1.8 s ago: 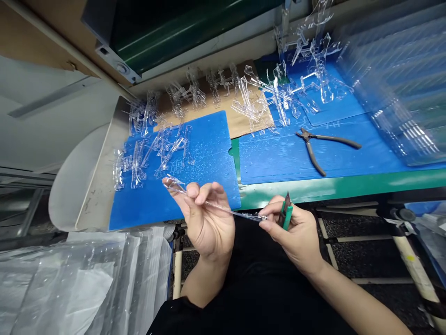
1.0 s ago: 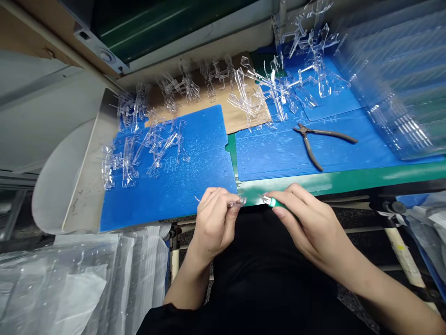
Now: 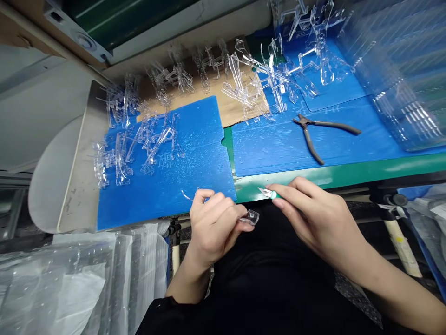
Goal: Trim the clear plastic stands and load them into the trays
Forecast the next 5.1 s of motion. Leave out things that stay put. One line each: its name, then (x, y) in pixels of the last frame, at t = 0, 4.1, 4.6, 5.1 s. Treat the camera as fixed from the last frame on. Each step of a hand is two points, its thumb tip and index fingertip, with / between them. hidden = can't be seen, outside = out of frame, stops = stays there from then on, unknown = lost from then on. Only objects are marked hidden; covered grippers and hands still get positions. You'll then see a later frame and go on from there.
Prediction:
green craft knife: (272, 195) (359, 101) stops
grey-handled cutting pliers: (317, 132) (315, 152) (262, 203) (257, 206)
clear plastic stand: hidden outside (228, 168) (236, 180)
clear plastic stand: hidden outside (270, 151) (280, 164)
clear plastic runner: hidden outside (248, 163) (257, 176)
left hand: (250, 220)/(242, 216) outside (224, 164)/(226, 179) (233, 177)/(234, 191)
right hand: (276, 202)/(266, 192) (328, 155)/(323, 155) (253, 218)/(257, 220) (248, 219)/(252, 222)

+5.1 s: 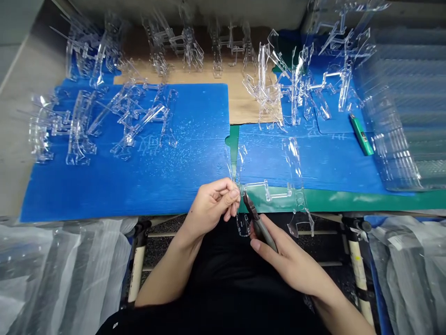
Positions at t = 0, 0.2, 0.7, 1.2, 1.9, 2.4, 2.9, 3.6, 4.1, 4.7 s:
grey-handled cutting pliers: (257, 221) (259, 222) (271, 210) (285, 235) (302, 221) (282, 221) (283, 225) (296, 218) (319, 214) (349, 210)
clear plastic stand: (240, 191) (243, 191) (247, 185) (208, 152) stops
clear plastic stand: (297, 186) (302, 191) (300, 187) (286, 174) (281, 176) (259, 183) (260, 185) (271, 187) (244, 166) (244, 166)
clear plastic runner: (268, 192) (271, 195) (277, 182) (272, 170) (320, 186) (294, 189) (294, 192) (305, 190) (297, 165) (290, 144)
left hand: (241, 189)/(236, 203) (245, 189)/(239, 203) (254, 177)/(242, 191) (271, 161)/(274, 160) (309, 194)/(281, 196) (277, 197)/(262, 201) (279, 200)/(263, 203) (296, 198)/(272, 202) (255, 161)/(240, 144) (289, 142)/(279, 140)
right hand: (249, 238)/(249, 239) (251, 242)/(250, 242) (259, 224)/(262, 230) (275, 253)/(275, 255) (284, 236)/(282, 236) (270, 238)/(270, 240) (270, 241)/(271, 243) (278, 230)/(279, 236) (301, 223)/(296, 231) (323, 212)/(314, 211)

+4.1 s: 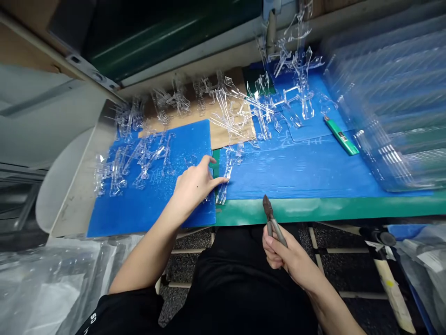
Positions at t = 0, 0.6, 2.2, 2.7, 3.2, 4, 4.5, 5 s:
green craft knife: (341, 136) (341, 136) (330, 124) (343, 120) (318, 154) (269, 218) (267, 208) (245, 237)
grey-handled cutting pliers: (272, 222) (292, 215) (289, 166) stops
clear plastic stand: (227, 175) (227, 175) (227, 175) (227, 168) (215, 169) (208, 191) (205, 220) (205, 229)
clear plastic runner: (262, 178) (262, 158) hidden hidden hidden hidden hidden hidden
left hand: (229, 178)/(216, 165) (258, 156)/(254, 156) (230, 170)/(221, 165) (216, 176)/(222, 173) (215, 177)/(221, 176) (188, 179)/(199, 180) (200, 228)/(209, 220) (204, 235)/(212, 231)
right hand: (263, 232)/(268, 242) (277, 220)/(280, 221) (304, 142)/(318, 131) (334, 137)/(339, 120) unknown

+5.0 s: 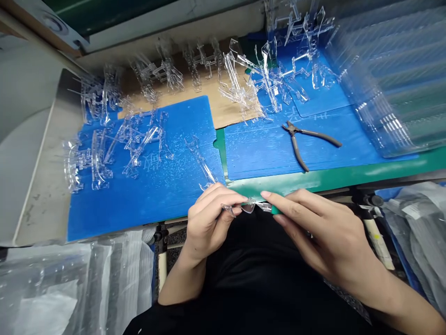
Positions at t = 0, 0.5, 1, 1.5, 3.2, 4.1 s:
green craft knife: (272, 209) (279, 214) (287, 185) (270, 221) (318, 212) (274, 229)
clear plastic stand: (236, 204) (230, 206) (251, 218) (256, 222) (259, 206) (229, 212)
left hand: (241, 208)/(249, 202) (247, 212)/(249, 206) (251, 221)/(263, 222) (245, 223)/(257, 231) (266, 223)/(249, 190) (250, 226)/(246, 222)
right hand: (280, 216)/(262, 195) (288, 222)/(268, 201) (291, 197)/(276, 173) (281, 229)/(260, 212) (278, 207)/(281, 207) (277, 232)/(270, 229)

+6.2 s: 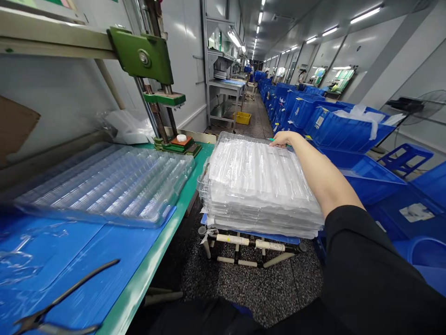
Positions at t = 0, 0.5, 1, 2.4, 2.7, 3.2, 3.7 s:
green craft knife: (272, 140) (269, 137) (113, 320) outside outside hidden hidden
right hand: (264, 142)/(268, 142) (260, 141)/(266, 139) (111, 322)/(110, 314) outside outside unknown

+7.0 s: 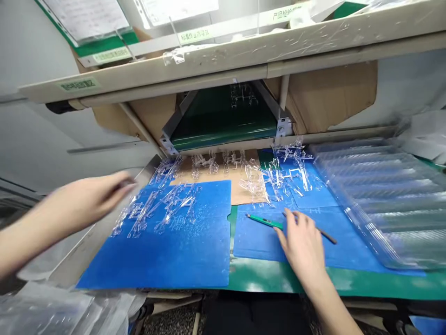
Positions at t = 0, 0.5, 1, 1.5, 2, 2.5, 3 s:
grey-handled cutting pliers: (314, 229) (314, 229) (313, 240) (231, 292) (231, 287) (245, 282) (245, 282)
pair of clear plastic stands on a runner: (242, 95) (238, 104) (235, 112) (228, 244) (235, 253) (247, 252) (248, 253)

